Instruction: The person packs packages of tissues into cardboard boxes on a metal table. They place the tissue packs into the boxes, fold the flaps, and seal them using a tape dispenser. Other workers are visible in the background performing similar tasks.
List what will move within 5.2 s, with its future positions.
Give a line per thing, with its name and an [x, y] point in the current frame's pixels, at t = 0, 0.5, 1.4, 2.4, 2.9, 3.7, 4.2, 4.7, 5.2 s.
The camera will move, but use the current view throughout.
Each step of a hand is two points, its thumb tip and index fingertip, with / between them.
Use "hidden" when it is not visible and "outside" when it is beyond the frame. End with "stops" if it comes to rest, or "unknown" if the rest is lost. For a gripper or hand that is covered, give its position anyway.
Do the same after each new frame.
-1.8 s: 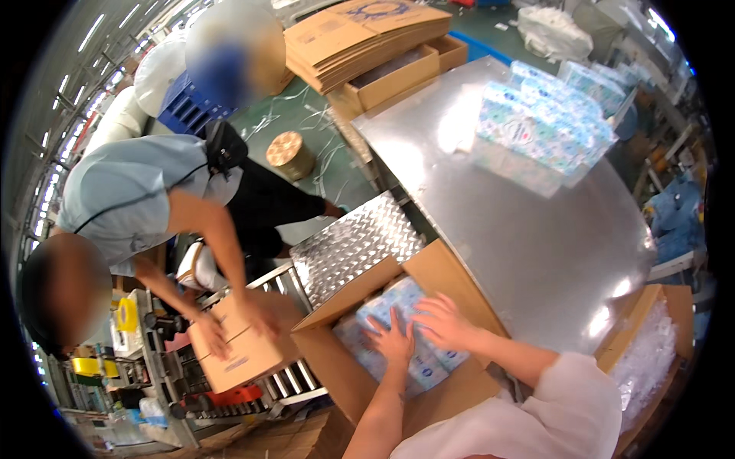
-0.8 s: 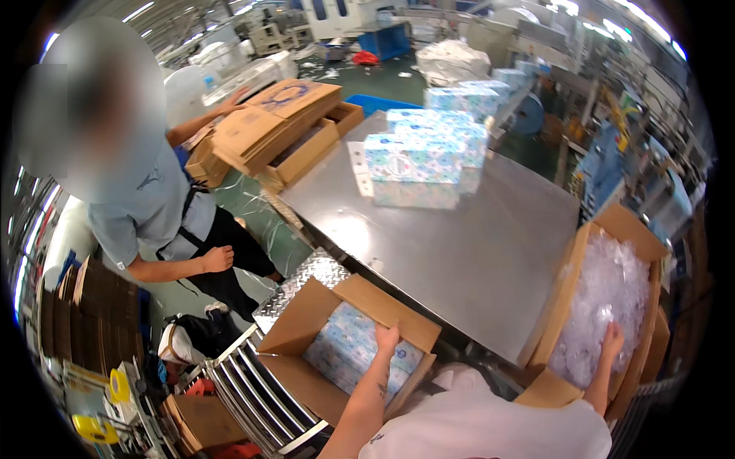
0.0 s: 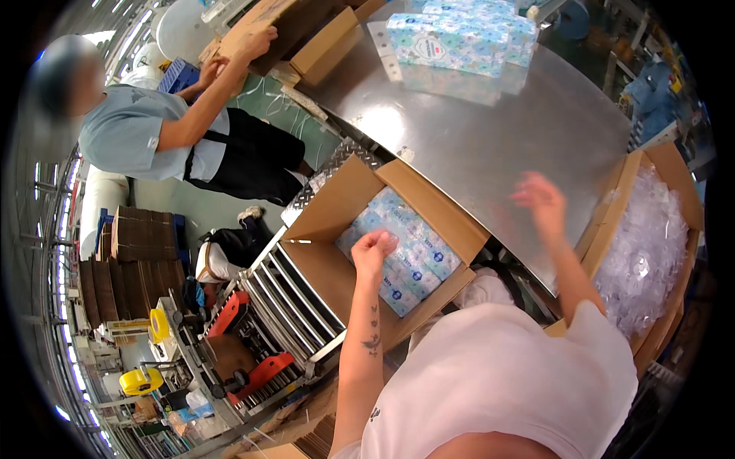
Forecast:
bunch of blue tissue packs: [457, 34] [457, 34] [471, 31] [492, 108] [497, 138] [356, 262] [369, 260] [385, 265] [360, 298]
left hand: [387, 235]/[387, 233] [389, 259]/[375, 245] [407, 282]/[397, 283] [491, 179]/[498, 147] [460, 137]/[455, 139] [365, 313]/[329, 301] [357, 248]/[335, 240] [379, 239]/[354, 234] [400, 296]/[391, 290]
right hand: [531, 186]/[524, 180] [642, 269]/[651, 266] [424, 57]/[405, 43] [444, 121]/[453, 117] [536, 118]/[528, 123] [432, 217]/[423, 215] [359, 250]/[355, 223] [381, 237]/[368, 222] [398, 257]/[386, 233]

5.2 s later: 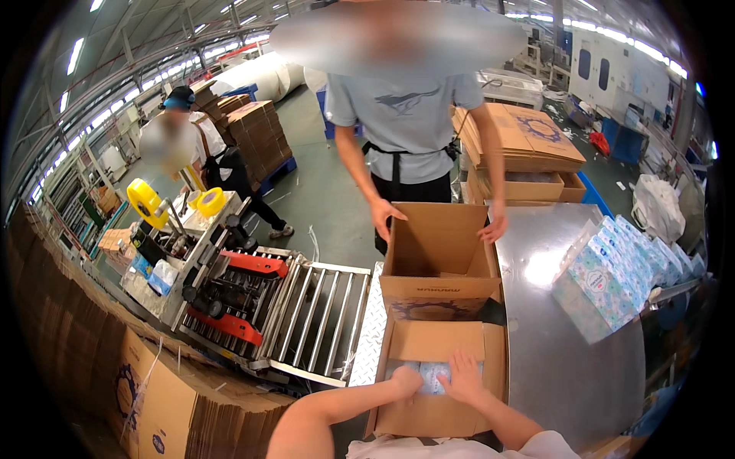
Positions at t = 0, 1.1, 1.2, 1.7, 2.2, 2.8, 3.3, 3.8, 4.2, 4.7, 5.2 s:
brown cardboard box: [436, 376] [403, 399] [403, 396] [303, 315] [252, 282] [224, 285] [224, 285] [224, 285] hidden hidden hidden
folding cardboard carton with blue logo: [153, 402] [153, 402] [153, 402] [153, 402] [153, 402] [153, 402] [131, 410] [205, 366] [384, 360] [395, 355] [407, 378]
left hand: [412, 401]/[410, 392] [342, 367]/[342, 370] [356, 361]/[355, 368] [316, 312]/[307, 297] [275, 285]/[270, 274] [215, 419]/[197, 389] [150, 392]/[143, 380] [106, 447]/[107, 412] [244, 302]/[244, 296] [342, 323]/[334, 311] [388, 398]/[375, 394]
right hand: [442, 378]/[453, 356] [487, 396]/[475, 395] [459, 422]/[459, 415] [353, 340]/[367, 339] [341, 356]/[343, 353] [450, 427]/[455, 421] [452, 403]/[453, 395] [396, 399]/[404, 362] [468, 355]/[477, 343] [466, 377]/[467, 374] [414, 394]/[426, 386]

